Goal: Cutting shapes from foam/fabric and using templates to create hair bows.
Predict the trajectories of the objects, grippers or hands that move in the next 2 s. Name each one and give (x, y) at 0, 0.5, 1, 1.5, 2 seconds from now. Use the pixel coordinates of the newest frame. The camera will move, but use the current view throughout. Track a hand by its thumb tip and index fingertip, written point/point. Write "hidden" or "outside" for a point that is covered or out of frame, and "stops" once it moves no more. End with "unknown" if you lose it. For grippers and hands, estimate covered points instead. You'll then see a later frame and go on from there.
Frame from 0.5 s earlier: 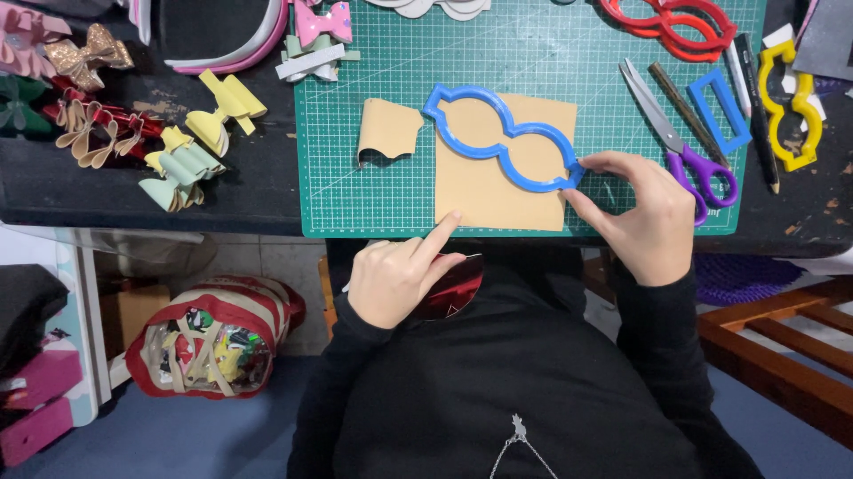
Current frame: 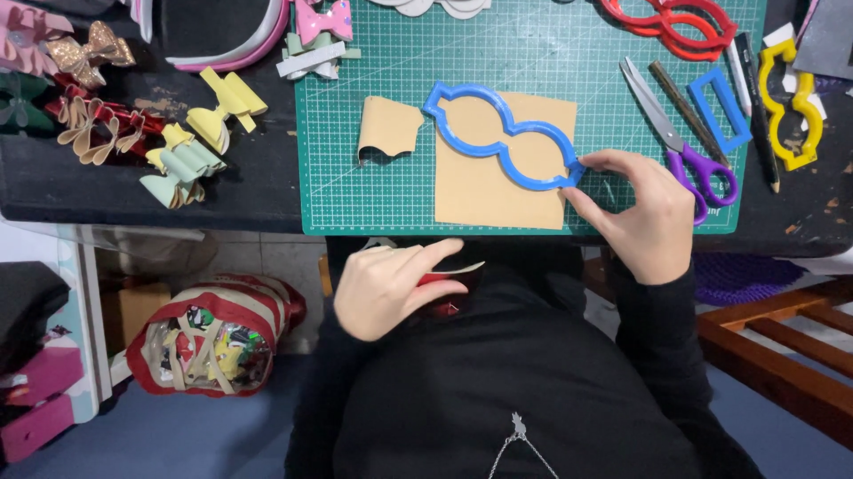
blue bow-shaped cutter template: (504, 137) (501, 139) (561, 107) (582, 106) (508, 163)
round tan fabric piece with shiny red reverse: (440, 285) (474, 214) (466, 203) (490, 178) (492, 176)
square tan fabric sheet: (504, 160) (504, 160) (505, 159) (518, 133) (520, 129)
left hand: (461, 291)/(455, 242) (472, 289)/(484, 283) (468, 275)/(468, 272) (502, 247)/(504, 240) (493, 259)/(486, 230)
right hand: (567, 189)/(594, 160) (565, 189)/(590, 160) (615, 174)/(647, 152) (637, 180)/(675, 162) (578, 206)/(605, 189)

